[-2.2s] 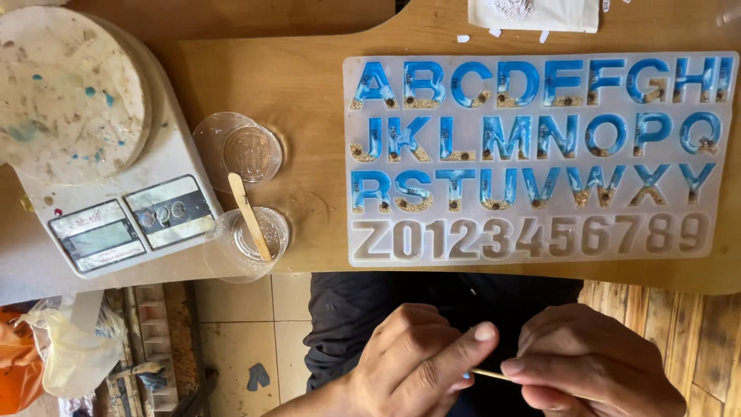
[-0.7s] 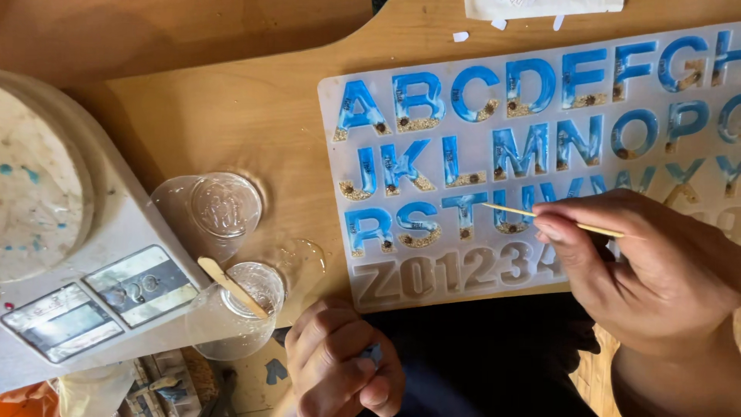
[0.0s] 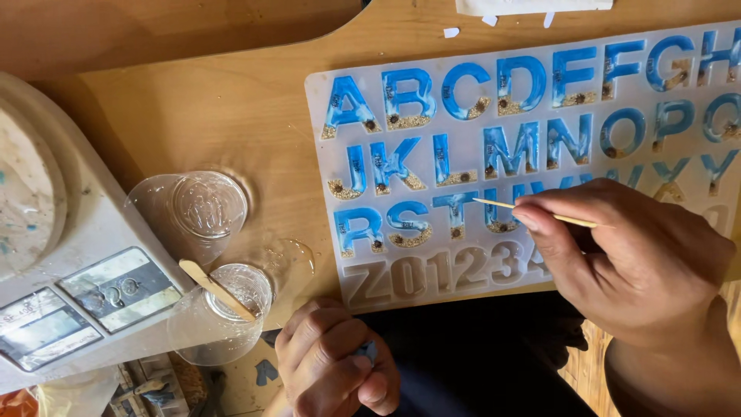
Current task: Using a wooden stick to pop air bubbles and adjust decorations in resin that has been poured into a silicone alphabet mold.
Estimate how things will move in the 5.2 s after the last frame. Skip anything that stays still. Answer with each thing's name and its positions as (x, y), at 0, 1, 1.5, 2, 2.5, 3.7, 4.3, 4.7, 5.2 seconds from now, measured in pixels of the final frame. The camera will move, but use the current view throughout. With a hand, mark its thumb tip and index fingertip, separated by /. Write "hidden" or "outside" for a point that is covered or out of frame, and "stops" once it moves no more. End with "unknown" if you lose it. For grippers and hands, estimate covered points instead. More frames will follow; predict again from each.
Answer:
thin wooden skewer: (546, 214) (515, 222) (517, 224) (530, 222) (533, 222) outside (656, 387) (612, 231) (572, 210)
crumpled blue cloth: (366, 351) (363, 348) (362, 347) (362, 349) (362, 348) (442, 399) (389, 408) (355, 330) (362, 329)
left hand: (373, 391)/(357, 368) (370, 388)/(356, 363) (370, 384)/(354, 362) (371, 386)/(354, 361) (370, 385)/(353, 360) outside/(431, 362) outside/(356, 395) (347, 340)/(319, 339) (364, 336)/(339, 326)
right hand: (520, 206)/(539, 197) (496, 214)/(503, 202) (497, 217)/(503, 203) (506, 214)/(515, 202) (513, 215)/(522, 203) outside/(530, 412) (672, 375)/(634, 356) (582, 230)/(605, 214) (521, 207)/(552, 199)

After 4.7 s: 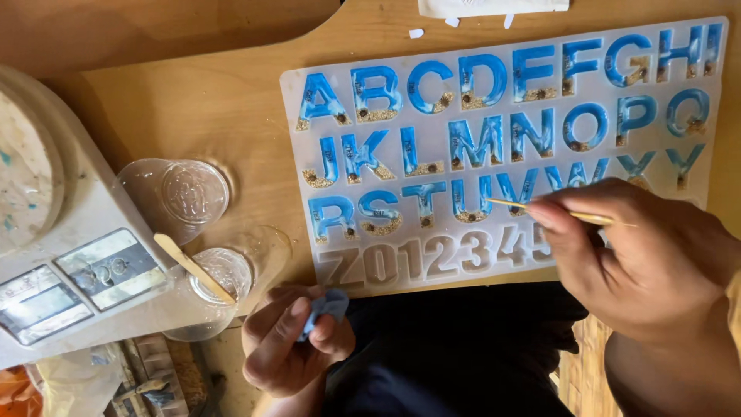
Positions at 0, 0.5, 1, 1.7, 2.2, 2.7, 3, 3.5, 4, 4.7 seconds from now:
thin wooden skewer: (564, 213) (525, 193) (524, 198) (530, 212) (529, 214) (529, 228) (542, 230) (570, 210) (562, 199) (559, 222)
left hand: (318, 319)/(291, 315) (337, 318)/(312, 306) stops
right hand: (536, 212)/(559, 198) (479, 191)/(507, 184) (482, 195)/(511, 189) (490, 212)/(518, 199) (488, 214)/(517, 205) (490, 227)/(515, 217) (508, 228)/(527, 213) (546, 209)/(569, 195) (522, 199)/(555, 188) (518, 219)/(544, 213)

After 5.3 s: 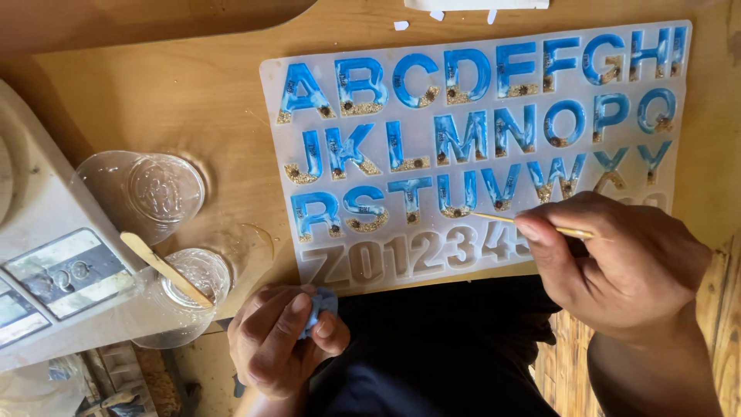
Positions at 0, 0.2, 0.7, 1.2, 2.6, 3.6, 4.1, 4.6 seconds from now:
thin wooden skewer: (544, 227) (537, 232) (528, 228) (600, 300) (643, 244) (599, 213) (602, 211) (614, 195)
crumpled blue cloth: (321, 307) (322, 305) (322, 307) (301, 342) (312, 359) (316, 347) stops
left hand: (322, 319)/(296, 305) (320, 316)/(296, 304) (322, 318)/(296, 305) (296, 369)/(281, 344) (321, 330)/(305, 341) (309, 298)/(305, 324) stops
right hand: (529, 216)/(536, 204) (505, 226)/(518, 213) (494, 223)/(511, 212) (591, 313)/(589, 288) (625, 253)/(635, 221) (570, 203)/(578, 197) (585, 198)/(590, 191) (596, 182)/(607, 173)

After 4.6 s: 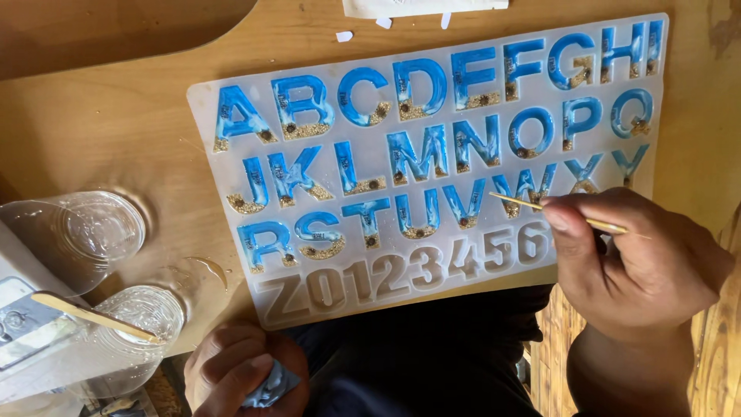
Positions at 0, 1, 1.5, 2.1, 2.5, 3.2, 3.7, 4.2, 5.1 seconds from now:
thin wooden skewer: (573, 218) (566, 218) (579, 228) outside outside (690, 340) (670, 313) (631, 294) (583, 294)
crumpled blue cloth: (273, 386) (275, 385) (273, 388) outside outside outside (274, 401) (285, 398) (279, 407)
left hand: (267, 332)/(256, 363) (265, 332)/(257, 360) (263, 333)/(257, 363) outside/(252, 416) outside outside/(242, 405) (278, 341)/(259, 392) (280, 332)/(266, 392) (267, 341)/(263, 394)
right hand: (554, 204)/(568, 192) (540, 204)/(558, 192) (561, 248)/(569, 228) outside/(422, 405) outside outside/(695, 337) (727, 336)/(665, 303) (674, 299)/(624, 280) (628, 309)/(588, 283)

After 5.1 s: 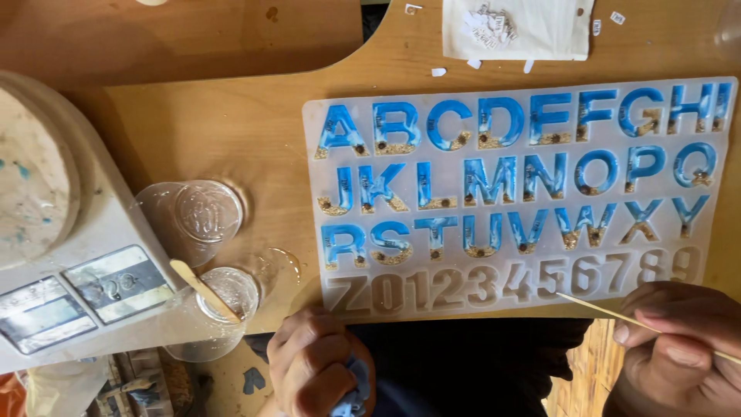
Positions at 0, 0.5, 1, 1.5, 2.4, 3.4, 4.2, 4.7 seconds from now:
thin wooden skewer: (643, 326) (578, 281) (501, 167) (478, 155) (536, 224) (447, 176) (404, 160) (407, 169)
crumpled blue cloth: (354, 388) (344, 393) (340, 394) (337, 398) (335, 409) (322, 403) (328, 402) (329, 402)
left hand: (347, 328)/(340, 375) (330, 364)/(337, 374) (329, 355)/(331, 378) (325, 357)/(329, 381) (326, 369)/(332, 375) outside/(332, 378) outside/(332, 373) outside/(331, 372)
right hand: (691, 344)/(647, 317) (580, 293)/(561, 251) (467, 174)/(480, 158) (443, 163)/(458, 147) (533, 244)/(523, 215) (427, 185)/(432, 164) (376, 168)/(382, 157) (378, 178)/(385, 168)

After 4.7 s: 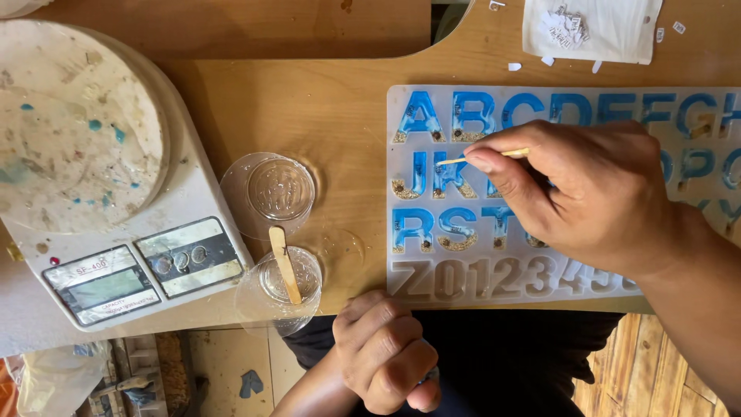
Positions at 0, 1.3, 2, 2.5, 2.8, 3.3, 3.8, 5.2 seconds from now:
thin wooden skewer: (507, 153) (589, 329) (651, 280) (568, 271) (538, 268) (524, 261) (519, 262) (517, 264)
crumpled blue cloth: (431, 375) (396, 341) (423, 352) (429, 341) stops
left hand: (421, 399)/(421, 350) (421, 362)/(416, 350) (425, 368)/(415, 360) (425, 358)/(417, 353) (430, 363)/(418, 353) stops
right hand: (477, 161)/(482, 152) (634, 358)/(618, 324) (708, 312)/(626, 275) (551, 274)/(563, 254) (520, 265)/(521, 243) (508, 261)/(508, 240) (503, 261)/(504, 241) (500, 258)/(500, 243)

